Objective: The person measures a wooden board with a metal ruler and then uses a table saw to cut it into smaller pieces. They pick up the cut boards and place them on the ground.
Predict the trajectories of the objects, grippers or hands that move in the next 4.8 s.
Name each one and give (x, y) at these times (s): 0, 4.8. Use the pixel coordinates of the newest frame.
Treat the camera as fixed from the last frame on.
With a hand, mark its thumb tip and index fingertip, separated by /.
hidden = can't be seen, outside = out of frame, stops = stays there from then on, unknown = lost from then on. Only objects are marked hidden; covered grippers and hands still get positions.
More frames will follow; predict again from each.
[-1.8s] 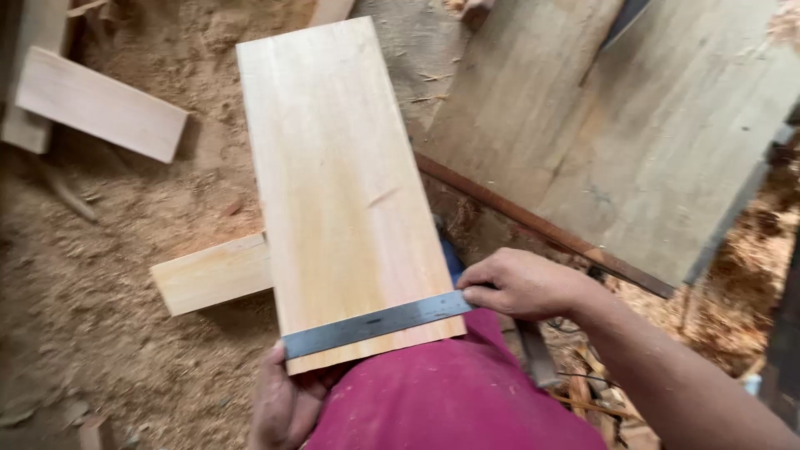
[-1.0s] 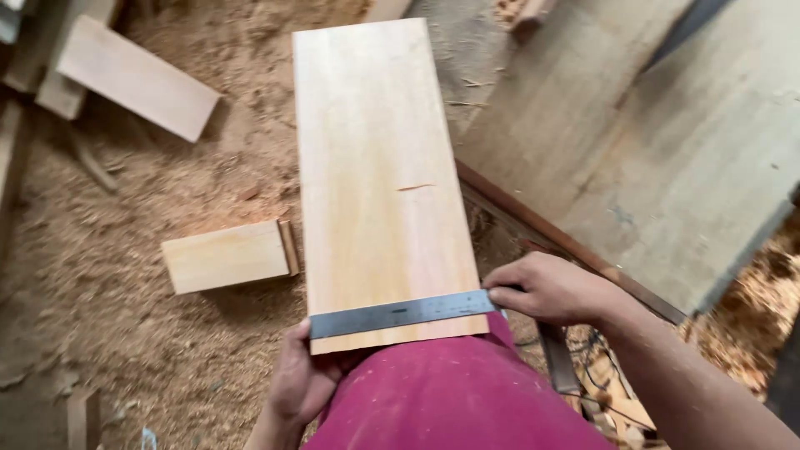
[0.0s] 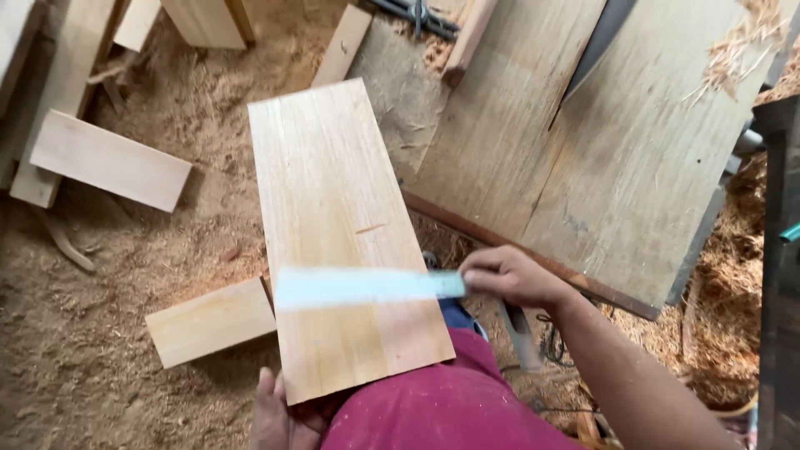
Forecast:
pale wooden board with a small dark mark: (341, 238) (208, 65)
wooden board with a reddish streak: (210, 321) (170, 246)
left hand: (274, 369)/(316, 351) (213, 250)/(209, 260)
right hand: (469, 278)/(464, 278) (280, 186)/(286, 190)

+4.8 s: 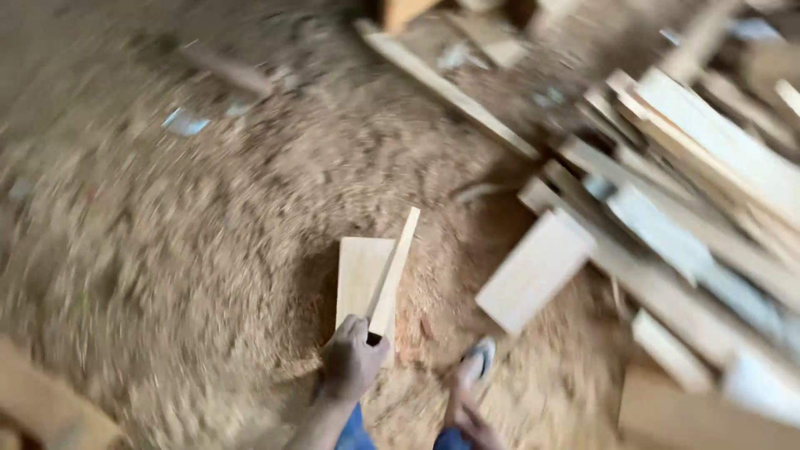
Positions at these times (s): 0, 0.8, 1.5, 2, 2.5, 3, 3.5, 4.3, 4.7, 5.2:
wooden board with a reddish streak: (394, 273) outside outside outside outside outside outside outside outside outside
left hand: (384, 331)/(369, 323) outside outside outside outside outside outside outside outside outside
right hand: (471, 396)/(464, 383) outside outside outside outside outside outside outside outside outside

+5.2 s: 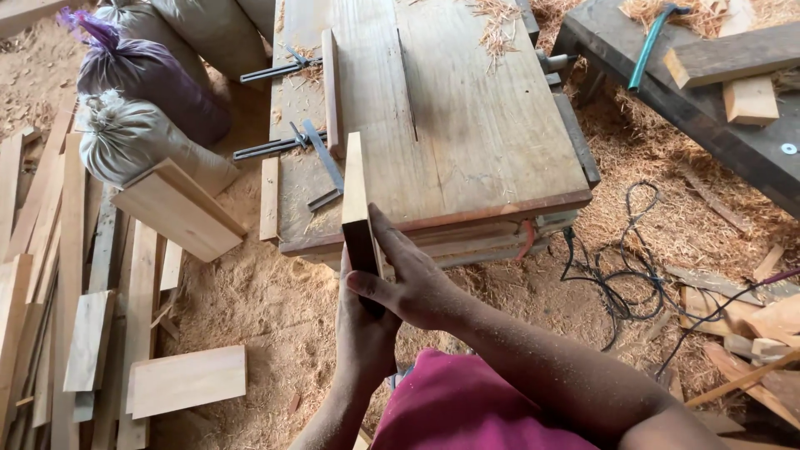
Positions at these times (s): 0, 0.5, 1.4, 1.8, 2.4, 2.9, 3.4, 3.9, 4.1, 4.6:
wooden board with a reddish streak: (358, 215) (353, 228) (329, 276) (401, 253) (404, 300) (399, 251) (383, 215) (375, 203) stops
left hand: (407, 280)/(362, 229) (391, 308)/(351, 251) (306, 318)/(274, 288) (330, 295)/(309, 278) (364, 356)/(355, 338) (376, 323)/(366, 313) (361, 287)/(352, 278) (343, 266)/(338, 258) stops
right hand: (350, 280)/(372, 199) (381, 277)/(377, 222) (392, 290)/(383, 252) (438, 241)/(436, 246) (429, 258)/(425, 269) (405, 222)/(423, 196) (393, 198)/(407, 170) (389, 190)/(399, 165) stops

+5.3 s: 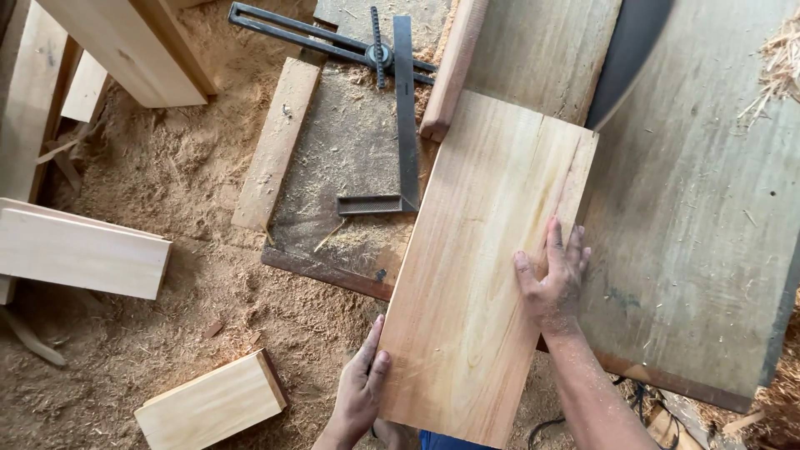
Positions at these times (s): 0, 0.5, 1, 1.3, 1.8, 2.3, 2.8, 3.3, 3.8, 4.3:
wooden board with a reddish streak: (485, 266) (484, 261) (483, 258) (483, 253) (487, 246) (478, 244) (485, 240) (491, 234) (503, 220) (513, 193)
left hand: (385, 353)/(378, 319) (384, 348)/(378, 315) (386, 343)/(379, 311) (386, 338)/(378, 306) (385, 325)/(379, 295) (379, 312)/(371, 284) (387, 303)/(368, 295) (467, 403)/(480, 320) (476, 378)/(493, 303) (486, 352)/(498, 273)
right hand: (516, 256)/(558, 220) (519, 252)/(560, 219) (519, 248)/(560, 214) (518, 242)/(560, 210) (520, 236)/(561, 205) (487, 299)/(552, 271) (494, 290)/(557, 263) (492, 279)/(555, 253) (502, 262)/(567, 237) (512, 236)/(574, 211)

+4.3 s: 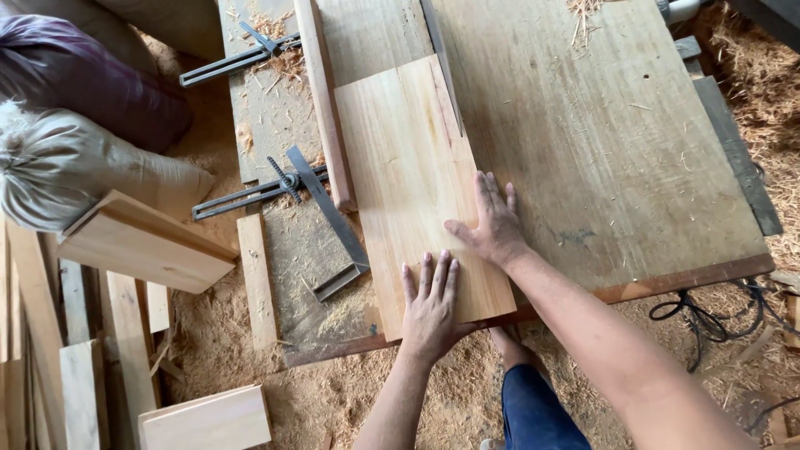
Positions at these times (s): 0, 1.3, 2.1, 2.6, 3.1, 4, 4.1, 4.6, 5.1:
wooden board with a reddish streak: (420, 195) (416, 156) (413, 122) (418, 107) (413, 101) (406, 81) (405, 82) (407, 71) (403, 73)
left hand: (487, 328)/(450, 260) (475, 282)/(443, 216) (468, 249)/(436, 183) (461, 229)/(436, 166) (458, 223)/(431, 161) (452, 200)/(425, 139) (450, 197)/(425, 136) (447, 188)/(421, 127) (445, 181)/(417, 122)
right hand: (446, 224)/(483, 173) (472, 224)/(492, 185) (494, 229)/(492, 200) (485, 215)/(497, 182) (547, 178)/(571, 144) (576, 162)/(602, 133) stops

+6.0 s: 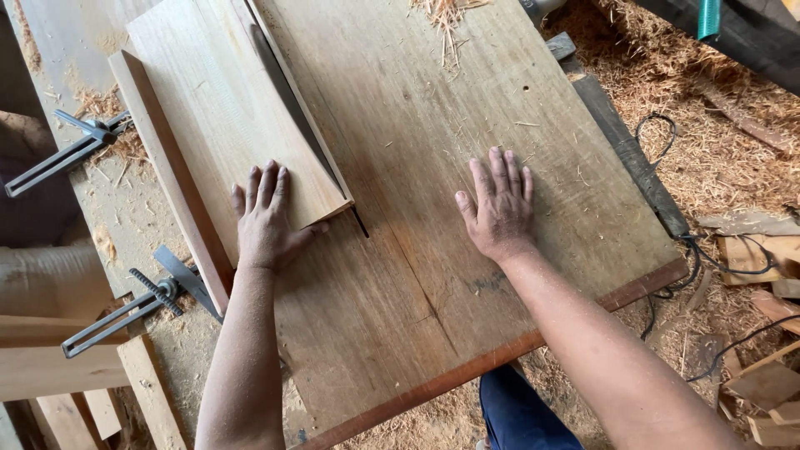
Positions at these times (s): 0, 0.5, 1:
wooden board with a reddish streak: (238, 117) (239, 118) (236, 89)
thin wooden offcut strip: hidden (312, 101) (318, 35)
left hand: (329, 226)/(279, 167) (327, 219)/(279, 161) (322, 215)/(279, 148)
right hand: (462, 193)/(479, 156) (453, 192)/(470, 152) (391, 118)/(395, 75)

